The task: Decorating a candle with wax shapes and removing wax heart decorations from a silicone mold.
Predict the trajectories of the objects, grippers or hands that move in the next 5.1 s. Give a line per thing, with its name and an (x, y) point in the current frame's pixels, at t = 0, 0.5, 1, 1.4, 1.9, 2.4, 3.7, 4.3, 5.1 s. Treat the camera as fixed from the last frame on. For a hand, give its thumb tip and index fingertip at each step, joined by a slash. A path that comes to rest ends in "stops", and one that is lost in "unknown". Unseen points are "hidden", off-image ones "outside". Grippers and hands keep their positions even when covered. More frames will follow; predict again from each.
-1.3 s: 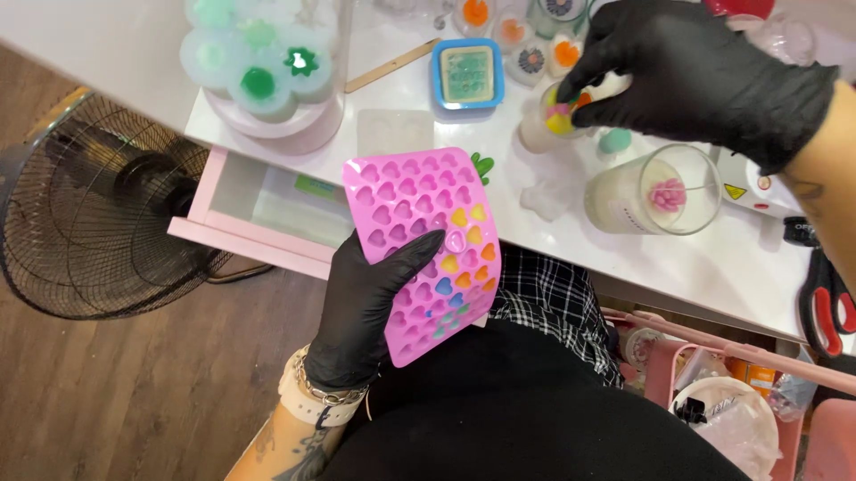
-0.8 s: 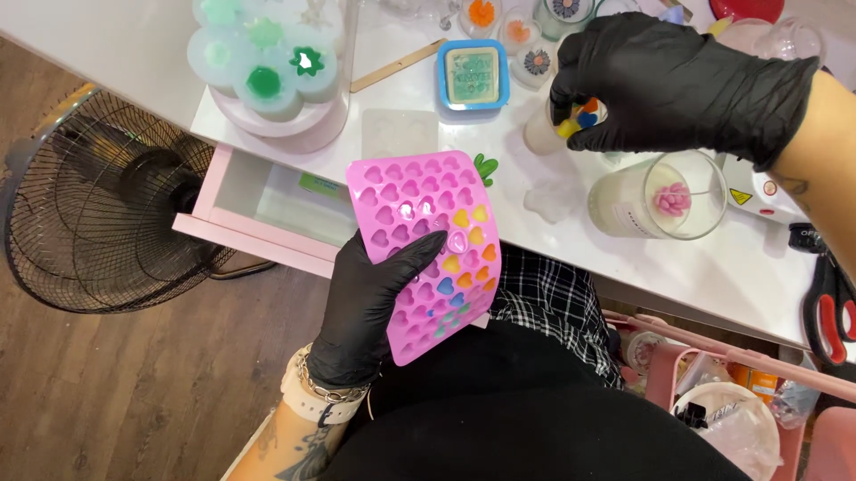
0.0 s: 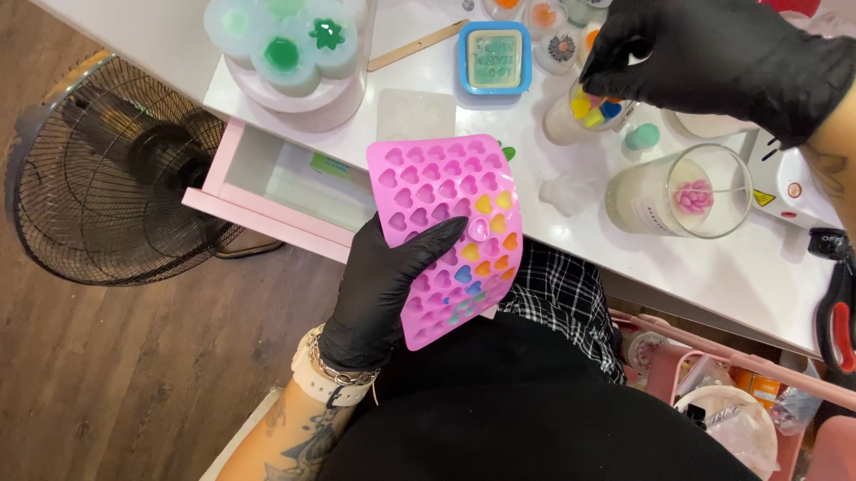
pink silicone heart mold: (445, 235) (458, 224) (461, 227) (421, 215) (419, 190) (426, 197) (370, 179) (404, 164) (770, 322)
pink wax heart: hidden hidden hidden hidden hidden (522, 276) (548, 241) (529, 247) (747, 310)
left hand: (454, 229)/(454, 192) (467, 234)/(462, 191) (469, 230)/(455, 190) (426, 212)/(410, 164) (485, 253)/(451, 183) (494, 272)/(450, 174) (468, 247)/(405, 169) (492, 248)/(435, 177) (689, 321)/(684, 295)
right hand: (598, 95)/(605, 71) (536, 241)/(510, 204) (506, 230)/(500, 195) (518, 272)/(500, 221) (534, 265)/(509, 228) (540, 278)/(503, 243) (550, 253)/(539, 227) (494, 245)/(486, 229) (801, 329)/(807, 318)

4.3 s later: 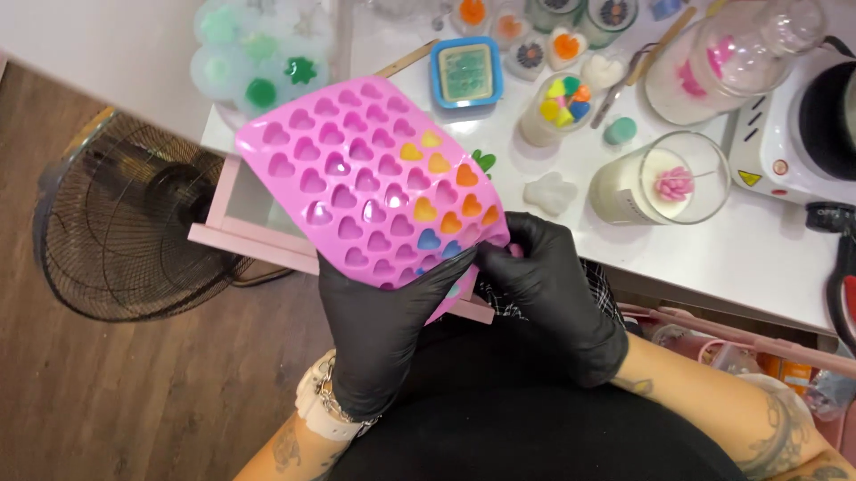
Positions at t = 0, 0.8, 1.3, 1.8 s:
pink silicone heart mold: (374, 187) (768, 300) (758, 252) (758, 252)
pink wax heart: (515, 250) (752, 289) outside (789, 118)
left hand: (463, 258)/(404, 196) (684, 307)/(680, 281) (659, 287)/(663, 267) (569, 95)/(562, 49)
right hand: (480, 252)/(472, 236) (813, 303)/(819, 291) (845, 284)/outside (729, 130)/(712, 106)

